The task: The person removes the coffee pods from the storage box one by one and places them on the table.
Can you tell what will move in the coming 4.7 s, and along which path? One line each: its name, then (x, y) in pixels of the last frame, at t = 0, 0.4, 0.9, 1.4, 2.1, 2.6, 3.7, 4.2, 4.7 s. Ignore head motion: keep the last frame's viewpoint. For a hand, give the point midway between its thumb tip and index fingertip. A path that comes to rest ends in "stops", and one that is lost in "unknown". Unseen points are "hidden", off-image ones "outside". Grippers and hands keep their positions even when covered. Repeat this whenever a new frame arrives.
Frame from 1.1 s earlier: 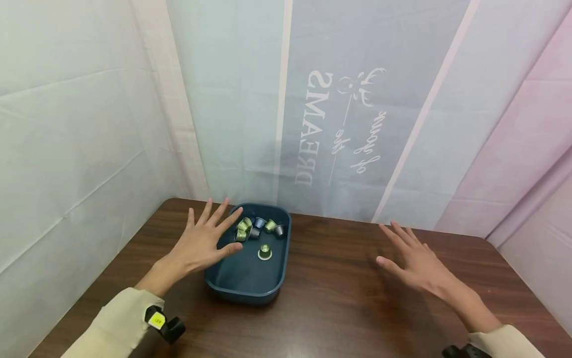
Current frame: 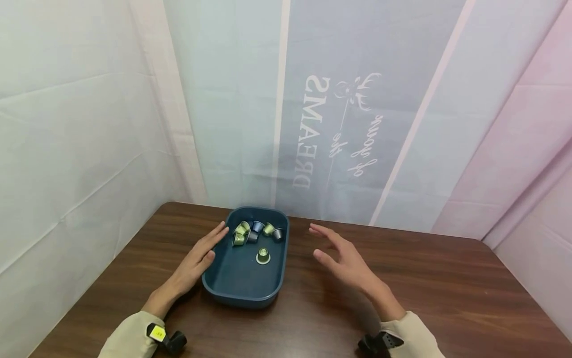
green coffee pod: (263, 256) (263, 256) (263, 256) (263, 256) (261, 257) (257, 259) (263, 242) (288, 225) (303, 221)
right hand: (317, 241) (291, 246) (268, 252) (261, 258) (261, 259) (258, 265) (261, 248) (287, 229) (308, 227)

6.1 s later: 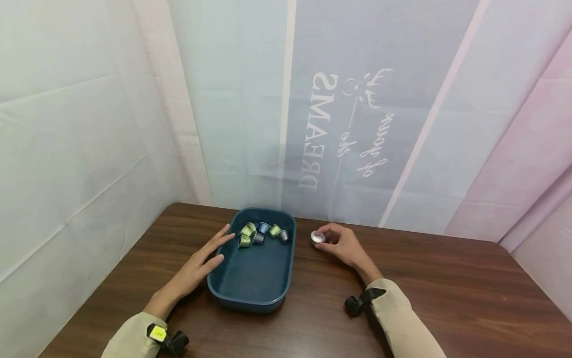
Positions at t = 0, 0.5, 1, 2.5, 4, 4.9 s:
right hand: (321, 242) (320, 241) (319, 239) (301, 227) (257, 234) (255, 251)

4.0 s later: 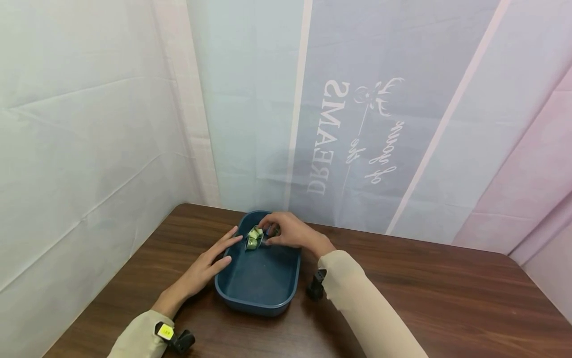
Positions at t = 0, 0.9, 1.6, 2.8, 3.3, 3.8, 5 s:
dark blue coffee pod: (265, 240) (263, 251) (264, 255) (272, 238) (303, 230) (330, 235) (343, 245)
right hand: (264, 237) (262, 253) (261, 261) (275, 244) (309, 237) (336, 241) (348, 251)

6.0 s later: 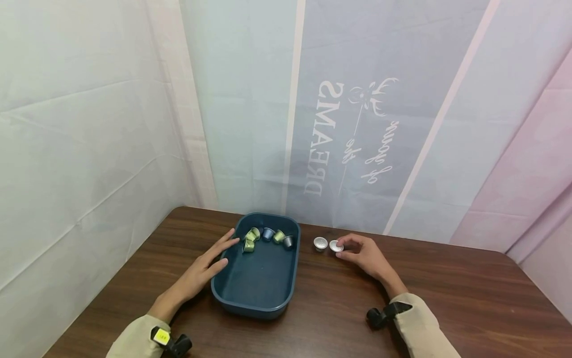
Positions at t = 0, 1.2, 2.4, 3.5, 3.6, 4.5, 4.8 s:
right hand: (343, 253) (345, 250) (298, 237) (257, 248) (256, 247) (249, 249) (248, 251)

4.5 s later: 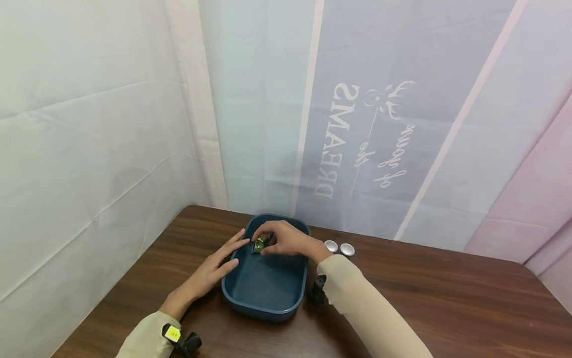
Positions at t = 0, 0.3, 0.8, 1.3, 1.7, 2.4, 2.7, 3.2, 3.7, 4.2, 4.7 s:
green coffee pod: (257, 248) (257, 250) (258, 260) (259, 261) (260, 259) (269, 247) (285, 238) (314, 233) (339, 235) (359, 240) (364, 245)
right hand: (259, 249) (258, 251) (256, 265) (258, 268) (258, 265) (272, 252) (291, 245) (323, 240) (347, 242) (367, 247) (372, 253)

